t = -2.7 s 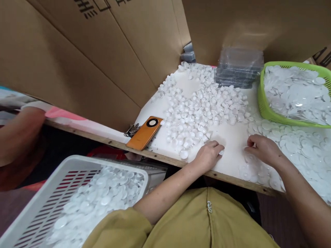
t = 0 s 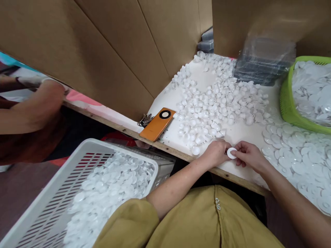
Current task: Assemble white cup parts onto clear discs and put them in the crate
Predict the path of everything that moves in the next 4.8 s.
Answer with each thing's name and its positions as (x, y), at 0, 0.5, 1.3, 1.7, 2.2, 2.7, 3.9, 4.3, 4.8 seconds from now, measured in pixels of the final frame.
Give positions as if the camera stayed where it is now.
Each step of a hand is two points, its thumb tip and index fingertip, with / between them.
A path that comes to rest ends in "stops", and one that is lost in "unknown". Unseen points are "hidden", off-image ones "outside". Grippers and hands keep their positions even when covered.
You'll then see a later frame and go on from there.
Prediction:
clear round disc: (232, 153) (231, 153) (203, 157) hidden hidden hidden hidden hidden hidden
clear round disc: hidden hidden hidden hidden hidden hidden (233, 157) (233, 153) (158, 163)
left hand: (234, 157)/(231, 155) (232, 156)/(230, 155) (202, 161)/(204, 156) (151, 158)/(150, 148) (217, 141)/(223, 129) (222, 136)/(220, 128) (235, 160)/(232, 157) (234, 161)/(231, 152) (160, 169)/(162, 164)
right hand: (230, 151)/(234, 153) (228, 151)/(234, 150) (256, 121)/(256, 119) (238, 108)/(240, 104) (261, 110)/(264, 105) (272, 137)/(265, 131) (229, 154)/(235, 155) (230, 153)/(237, 153) (257, 138)/(258, 137)

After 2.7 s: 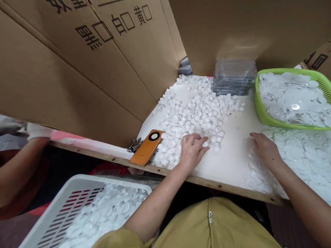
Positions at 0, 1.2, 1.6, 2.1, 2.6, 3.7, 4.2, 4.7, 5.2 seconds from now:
clear round disc: hidden (224, 167) (224, 162) (151, 188) hidden hidden hidden hidden hidden
left hand: (209, 149)/(207, 141) (226, 170)/(224, 167) (226, 170)/(222, 162) (153, 194)/(155, 188) (214, 157)/(216, 154) (230, 174)/(228, 166) (230, 170)/(226, 166) (125, 201)/(128, 195) (217, 147)/(214, 146)
right hand: (255, 141)/(249, 136) (220, 165)/(226, 164) (221, 163)/(227, 162) (243, 144)/(244, 143) (251, 141)/(250, 143) (227, 163)/(231, 163) (225, 163)/(230, 161) (262, 146)/(259, 141) (253, 146)/(251, 145)

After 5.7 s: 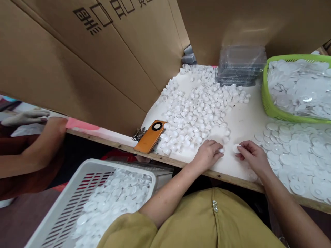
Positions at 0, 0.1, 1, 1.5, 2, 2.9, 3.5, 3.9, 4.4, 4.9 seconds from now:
clear round disc: (237, 148) (235, 150) (217, 158) (217, 156) hidden hidden hidden hidden hidden hidden
clear round disc: hidden hidden hidden hidden hidden (244, 147) (221, 153) (221, 150) hidden hidden
left hand: (221, 154)/(223, 149) (217, 155)/(221, 150) (219, 164)/(218, 158) (219, 159)/(218, 156) (126, 188)/(124, 187) (226, 154)/(229, 151) (224, 158)/(224, 141) (224, 155)/(224, 144) (146, 187)/(150, 180) (196, 143)/(200, 141)
right hand: (237, 147)/(238, 148) (237, 149)/(238, 150) (215, 156)/(222, 157) (217, 156)/(221, 156) (252, 144)/(262, 147) (244, 146)/(245, 145) (219, 150)/(225, 151) (219, 150)/(225, 149) (253, 132)/(255, 130) (256, 134)/(255, 134)

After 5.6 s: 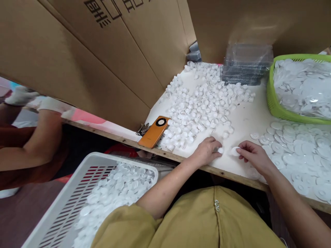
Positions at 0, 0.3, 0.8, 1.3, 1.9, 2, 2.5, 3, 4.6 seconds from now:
clear round disc: (235, 152) (221, 154) (219, 152) (216, 152) (207, 155) (180, 156) hidden hidden hidden
left hand: (221, 155)/(222, 149) (219, 155)/(219, 152) (218, 156)/(216, 153) (217, 155)/(215, 150) (204, 155)/(205, 152) (179, 159)/(180, 157) (154, 160)/(154, 157) (222, 156)/(226, 151) (131, 176)/(128, 174)
right hand: (236, 148)/(239, 150) (221, 153)/(226, 155) (219, 149)/(224, 151) (213, 151)/(221, 151) (226, 144)/(229, 143) (238, 139)/(238, 134) (223, 152)/(223, 151) (251, 136)/(254, 135) (257, 140)/(261, 139)

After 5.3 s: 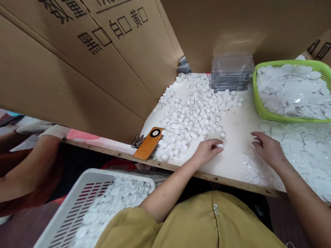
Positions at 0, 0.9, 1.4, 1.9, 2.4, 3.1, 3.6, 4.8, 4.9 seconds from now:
clear round disc: hidden hidden hidden hidden hidden (249, 139) (213, 152) hidden hidden
left hand: (221, 149)/(222, 144) (213, 162)/(213, 157) (212, 158)/(213, 153) (133, 181)/(136, 178) (207, 138)/(204, 138) (213, 157)/(216, 151) (215, 155)/(214, 154) (150, 170)/(153, 170) (179, 151)/(181, 154)
right hand: (253, 142)/(250, 136) (211, 154)/(217, 153) (212, 152)/(216, 152) (259, 135)/(260, 135) (253, 138)/(255, 137) (247, 140)/(251, 138) (210, 151)/(216, 150) (245, 144)/(249, 145) (241, 144)/(245, 145)

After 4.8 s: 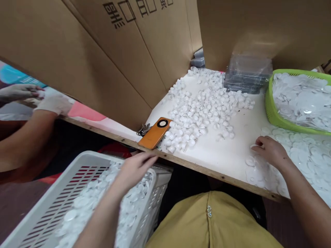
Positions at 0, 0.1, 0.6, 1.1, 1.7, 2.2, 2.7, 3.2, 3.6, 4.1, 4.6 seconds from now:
clear round disc: (255, 147) (252, 149) (238, 153) (220, 151) (220, 147) hidden hidden hidden hidden hidden hidden
clear round disc: hidden hidden hidden hidden hidden hidden hidden (251, 144) (241, 146) (229, 144) (231, 145)
left hand: (158, 160)/(159, 161) (189, 145)/(190, 148) (219, 152)/(221, 146) (219, 156)/(220, 151) (221, 154)/(219, 149) (139, 172)/(137, 168) (223, 138)/(227, 134) (223, 150)/(221, 144) (219, 151)/(223, 143) (220, 146)/(222, 141) (220, 152)/(222, 145)
right hand: (253, 147)/(258, 148) (250, 147)/(254, 148) (237, 151)/(240, 152) (218, 149)/(224, 149) (218, 148)/(223, 148) (255, 146)/(258, 147) (257, 144)/(251, 140) (253, 144)/(250, 144) (242, 144)/(242, 144) (229, 141)/(232, 141) (230, 142)/(232, 143)

